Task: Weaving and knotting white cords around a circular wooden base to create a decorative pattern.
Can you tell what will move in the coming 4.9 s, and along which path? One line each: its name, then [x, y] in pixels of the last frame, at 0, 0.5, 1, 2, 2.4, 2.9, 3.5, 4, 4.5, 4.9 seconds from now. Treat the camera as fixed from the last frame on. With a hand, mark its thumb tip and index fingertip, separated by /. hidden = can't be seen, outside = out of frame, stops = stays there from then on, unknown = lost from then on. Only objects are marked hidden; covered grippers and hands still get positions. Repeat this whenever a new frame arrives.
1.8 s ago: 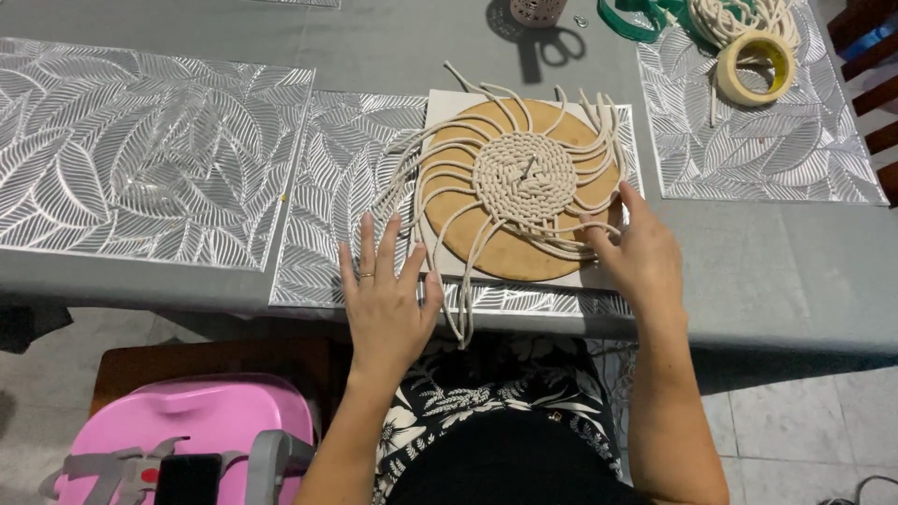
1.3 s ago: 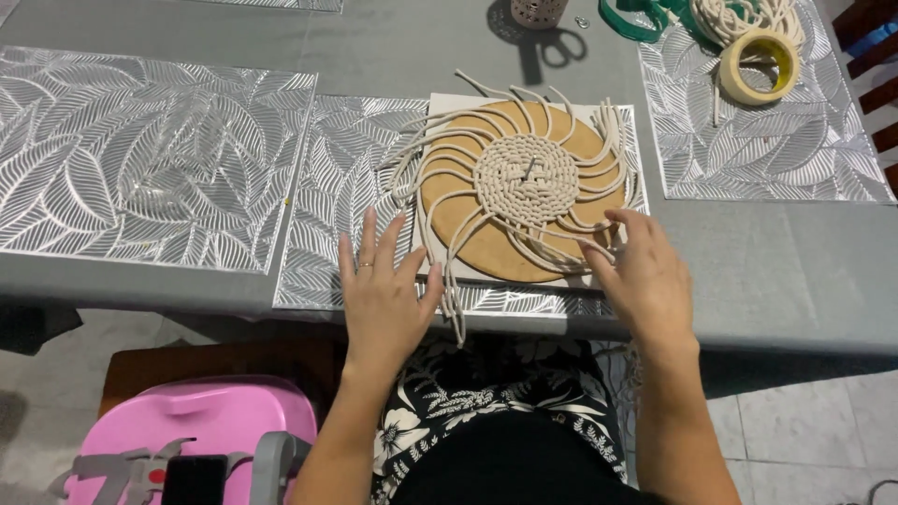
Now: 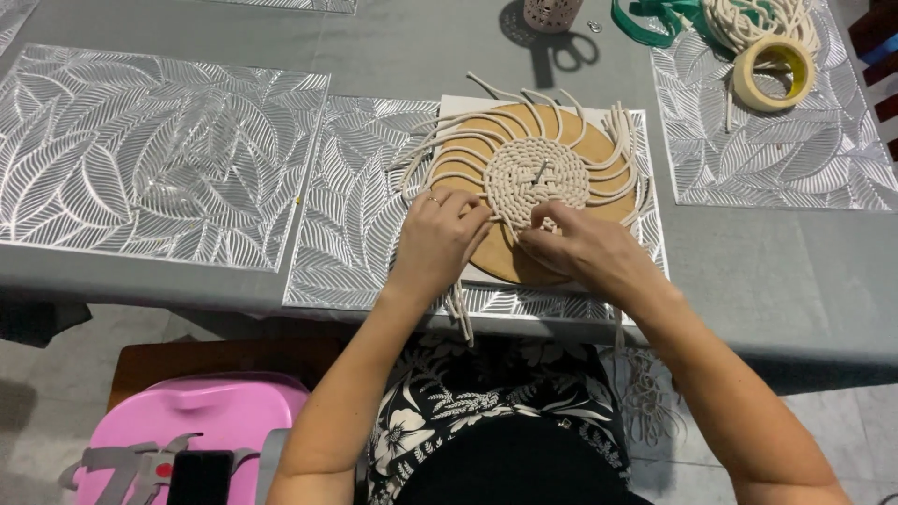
long white weaving cords: [547, 227] [554, 225] [552, 228] [554, 224] [555, 233] [557, 236] [567, 234] [555, 238] [556, 225] [566, 231]
left hand: [494, 222]/[490, 218] [533, 225]/[525, 226] [521, 228]/[530, 209] [467, 347]/[513, 261] [500, 318]/[520, 249] [531, 249]/[532, 232] [542, 219]/[544, 215] [513, 221]/[524, 243] [506, 309]/[527, 265] [493, 354]/[537, 244]
right hand: [537, 248]/[531, 237] [540, 251]/[535, 238] [542, 250]/[533, 241] [541, 233]/[545, 219] [536, 247]/[531, 235] [562, 245]/[559, 248] [568, 261]/[557, 246] [556, 241]/[556, 235] [555, 226]/[553, 211] [552, 233]/[556, 241]

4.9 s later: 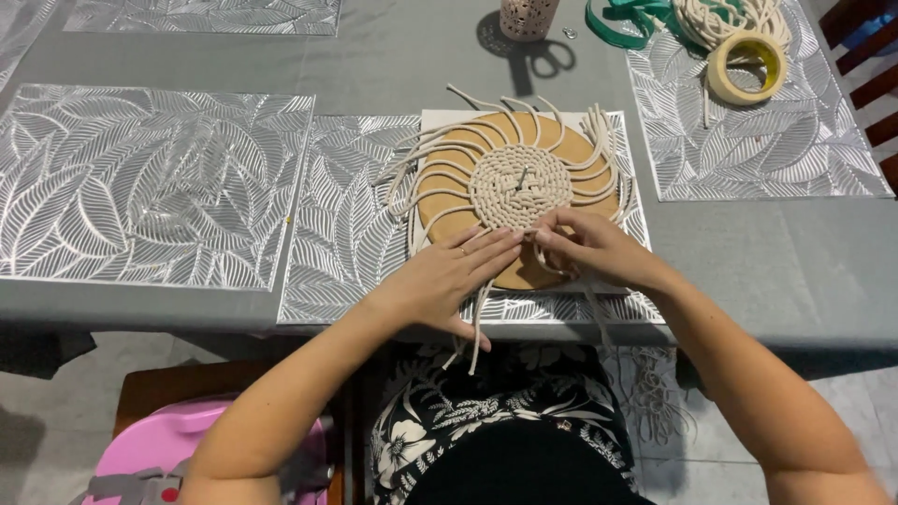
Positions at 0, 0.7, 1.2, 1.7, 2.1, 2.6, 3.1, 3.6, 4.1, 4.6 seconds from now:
long white weaving cords: [550, 236] [545, 242] [552, 243] [555, 245] [558, 241] [562, 226] [564, 225] [581, 236] [699, 229] [598, 243]
left hand: [486, 360]/[522, 250] [483, 309]/[525, 256] [539, 242]/[530, 239] [529, 240]/[543, 226] [528, 213]/[538, 218] [519, 331]/[539, 325] [520, 335]/[545, 259] [521, 336]/[541, 260] [518, 333]/[540, 254] [533, 297]/[542, 247]
right hand: [536, 239]/[541, 246] [559, 256]/[557, 244] [561, 261]/[553, 247] [567, 263]/[554, 255] [556, 264]/[552, 256] [550, 238]/[556, 224] [549, 233]/[557, 226] [597, 233]/[600, 259] [820, 267]/[813, 279] [578, 261]/[548, 254]

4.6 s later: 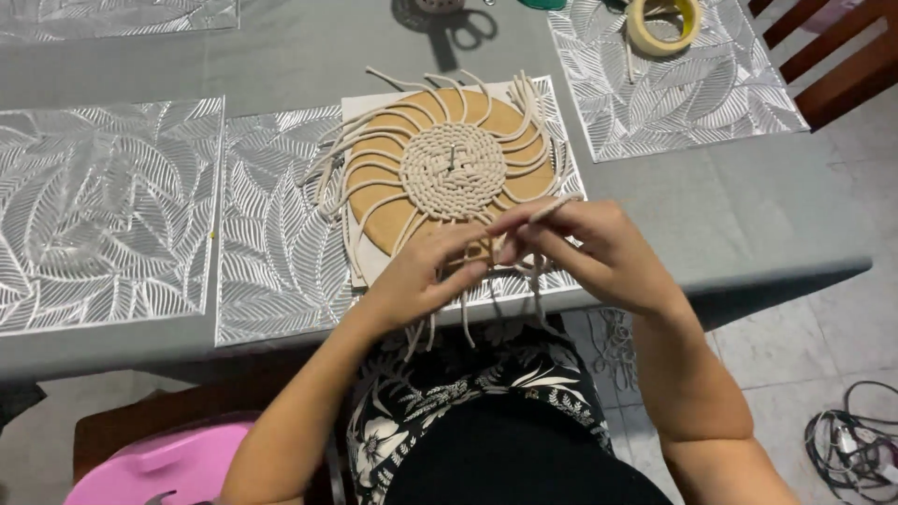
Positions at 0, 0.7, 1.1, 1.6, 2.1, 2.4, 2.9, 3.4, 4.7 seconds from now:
long white weaving cords: [544, 213] [592, 202] [673, 265] [523, 199] [502, 203] [520, 190] [511, 198] [501, 208] [521, 212]
left hand: [489, 276]/[493, 223] [511, 182]/[507, 205] [471, 178]/[460, 207] [498, 197]/[497, 169] [484, 234]/[473, 226] [475, 229]/[469, 224] [483, 230]/[481, 221] [484, 233]/[479, 223] [507, 184]/[503, 177]
right hand: [523, 234]/[493, 231] [659, 220]/[652, 256] [834, 273]/[812, 264] [531, 220]/[522, 201] [496, 235]/[498, 190] [522, 197]/[515, 187] [494, 211]/[500, 201] [493, 213]/[495, 219] [534, 224]/[523, 218]

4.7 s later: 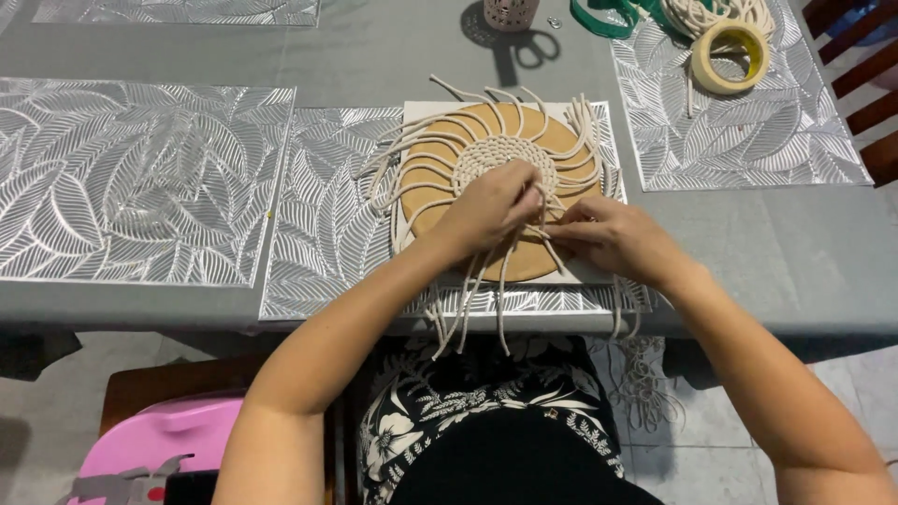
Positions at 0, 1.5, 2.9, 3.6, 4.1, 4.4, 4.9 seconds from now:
long white weaving cords: [553, 231] [560, 217] [571, 201] [565, 186] [578, 214] [623, 216] [650, 249]
left hand: [543, 202]/[539, 195] [525, 299]/[541, 252] [546, 350]/[550, 329] [547, 327]/[560, 245] [548, 316]/[551, 231] stops
right hand: [564, 244]/[554, 237] [565, 223]/[562, 216] [560, 216]/[559, 189] [560, 196]/[556, 183] [589, 213]/[597, 224] [637, 244]/[652, 242] unknown

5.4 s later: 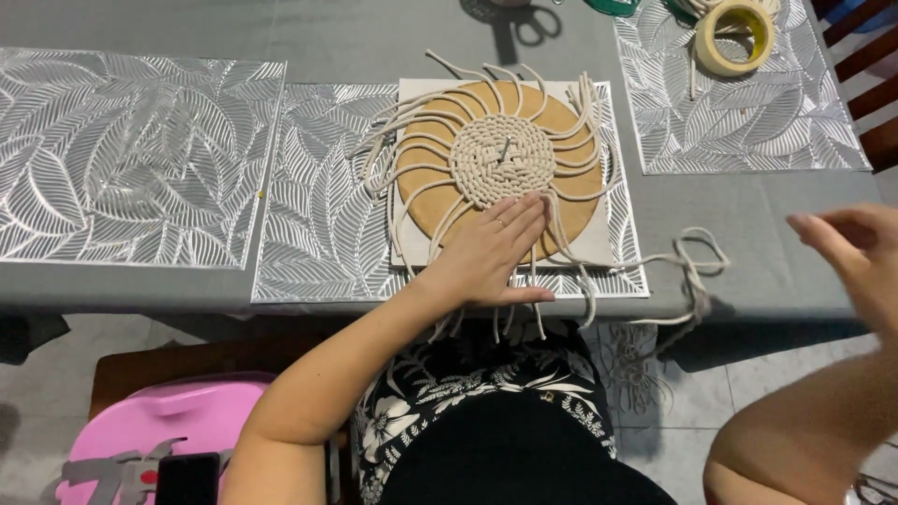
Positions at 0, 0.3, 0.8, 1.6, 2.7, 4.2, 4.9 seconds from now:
long white weaving cords: [673, 264] [571, 228] [571, 159] [574, 168] [541, 218] [543, 211] [539, 211]
left hand: [550, 306]/[546, 217] [549, 309]/[551, 218] [553, 306]/[553, 215] [472, 290]/[425, 238] [459, 230]/[446, 207] [524, 211]/[519, 210] [471, 229]/[476, 240]
right hand: [771, 207]/[788, 204] [557, 237]/[575, 198] [581, 132]/[577, 124] [565, 110]/[573, 102] [513, 225]/[528, 211] [533, 236]/[518, 230] [528, 227]/[528, 203]

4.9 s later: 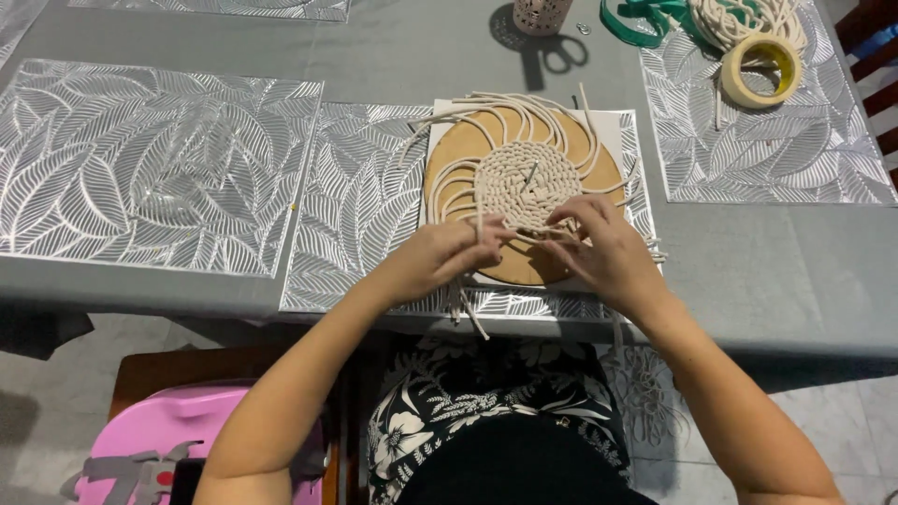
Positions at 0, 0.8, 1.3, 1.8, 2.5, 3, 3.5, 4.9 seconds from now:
long white weaving cords: [558, 233] [550, 232] [550, 244] [566, 243] [561, 247] [564, 234] [556, 235] [576, 243]
left hand: [494, 249]/[498, 259] [493, 290]/[518, 255] [516, 258]/[523, 245] [554, 234]/[549, 235] [526, 294]/[510, 281] [526, 276]/[527, 263] [526, 267]/[523, 249] [552, 236]/[564, 219]
right hand: [548, 248]/[548, 225] [542, 236]/[543, 233] [560, 255]/[555, 245] [565, 265]/[553, 248] [576, 255]/[560, 245] [553, 246]/[556, 225] [547, 245]/[550, 242] [590, 262]/[575, 253]

